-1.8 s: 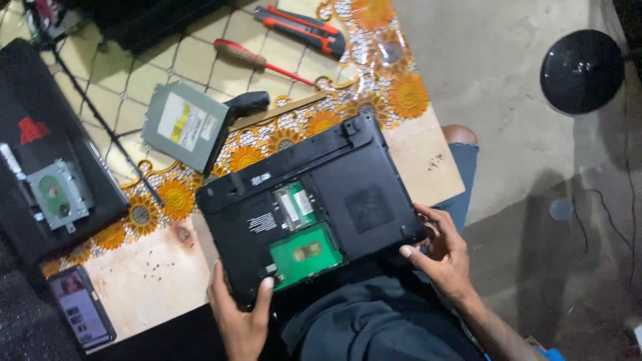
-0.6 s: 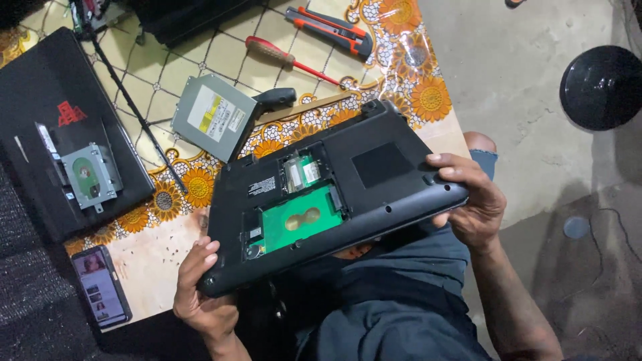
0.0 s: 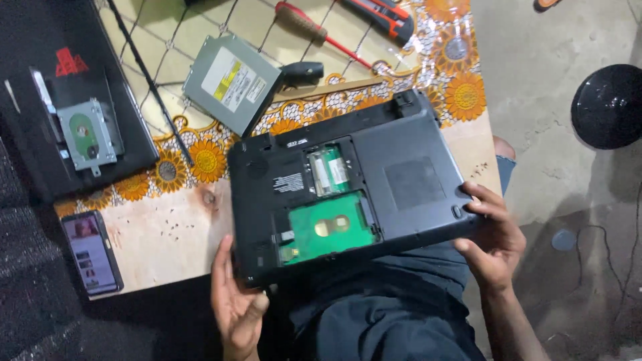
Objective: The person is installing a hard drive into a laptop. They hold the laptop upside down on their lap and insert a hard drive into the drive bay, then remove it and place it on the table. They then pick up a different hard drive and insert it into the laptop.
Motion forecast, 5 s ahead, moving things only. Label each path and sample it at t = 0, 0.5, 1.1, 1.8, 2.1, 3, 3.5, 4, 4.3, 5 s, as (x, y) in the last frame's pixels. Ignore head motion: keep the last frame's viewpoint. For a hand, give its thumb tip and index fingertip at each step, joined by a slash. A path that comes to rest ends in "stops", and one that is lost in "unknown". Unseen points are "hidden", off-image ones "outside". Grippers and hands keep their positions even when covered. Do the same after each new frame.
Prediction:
silver optical disc drive: (232, 84) (232, 84) (232, 84) (232, 84) (232, 84) (228, 72) (402, 188) (446, 225) (514, 189) (489, 174)
left hand: (262, 298)/(227, 238) (272, 255)/(250, 242) (276, 251)/(255, 241) (275, 251)/(258, 243) (274, 250)/(259, 242) (270, 250)/(256, 242) (293, 234)/(316, 206) (410, 227)/(411, 192) (366, 220)/(361, 199) (387, 241)/(367, 211)
right hand: (459, 243)/(473, 207) (445, 230)/(451, 209) (445, 232)/(451, 211) (449, 197)/(463, 189) (288, 119)/(301, 85) (264, 73)/(282, 44) (457, 171)/(465, 174) (502, 228)/(503, 193) (551, 206)/(568, 186) (539, 186)/(546, 165)

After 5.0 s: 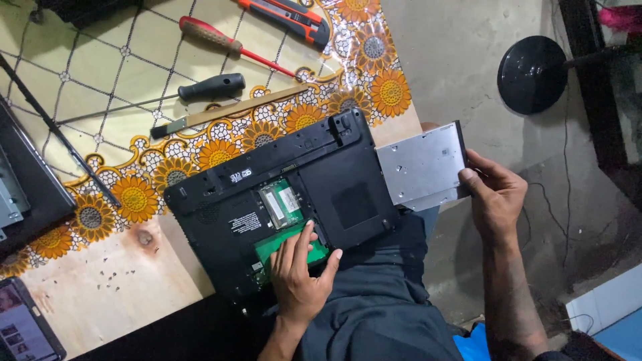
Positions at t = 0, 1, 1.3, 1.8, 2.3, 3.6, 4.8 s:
silver optical disc drive: (422, 166) (406, 167) (382, 171) (384, 171) (385, 171) hidden hidden
left hand: (338, 250)/(313, 224) (349, 256)/(317, 221) (349, 254)/(318, 221) (350, 253)/(317, 222) (349, 253)/(316, 222) (348, 256)/(314, 225) (203, 258)/(196, 251)
right hand: (465, 172)/(470, 151) (438, 168)/(438, 149) (396, 191)/(393, 173) (394, 196)/(391, 173) (396, 194)/(392, 173) (393, 208)/(390, 182) unknown

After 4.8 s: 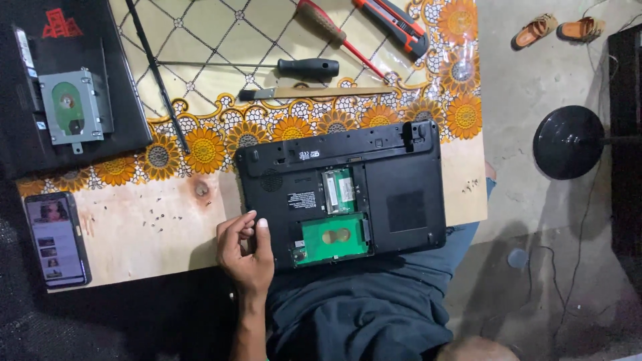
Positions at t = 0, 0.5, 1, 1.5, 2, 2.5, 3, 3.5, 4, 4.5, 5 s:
hard drive in metal caddy: (72, 106) (72, 106) (72, 106) (72, 106) (72, 106) (72, 106) (74, 106) (85, 109) (269, 210) (315, 254) (324, 239)
left hand: (260, 221)/(255, 212) (260, 222)/(258, 214) (277, 224)/(249, 209) (294, 228)/(240, 204) (294, 228)/(238, 204) (262, 223)/(229, 201) (90, 140)/(49, 138) (88, 152)/(71, 152) (231, 239)/(220, 236) (281, 260)/(272, 263) (297, 254)/(294, 237)

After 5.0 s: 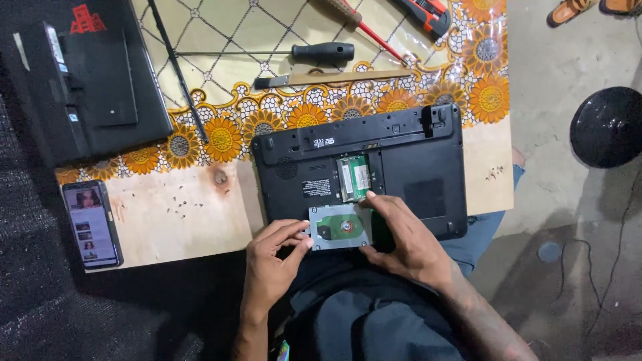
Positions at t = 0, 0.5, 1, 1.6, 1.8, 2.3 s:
hard drive in metal caddy: (340, 227) (347, 226) (352, 224) stops
left hand: (312, 240)/(310, 223) (324, 253)/(317, 226) (331, 243)/(328, 226) (351, 257)/(345, 237) (356, 259)/(352, 240) (369, 263)/(363, 256)
right hand: (363, 248)/(367, 193) (369, 249)/(381, 188) (406, 236)/(423, 192) (453, 200)/(463, 166) (454, 204)/(462, 168) (454, 205)/(460, 168)

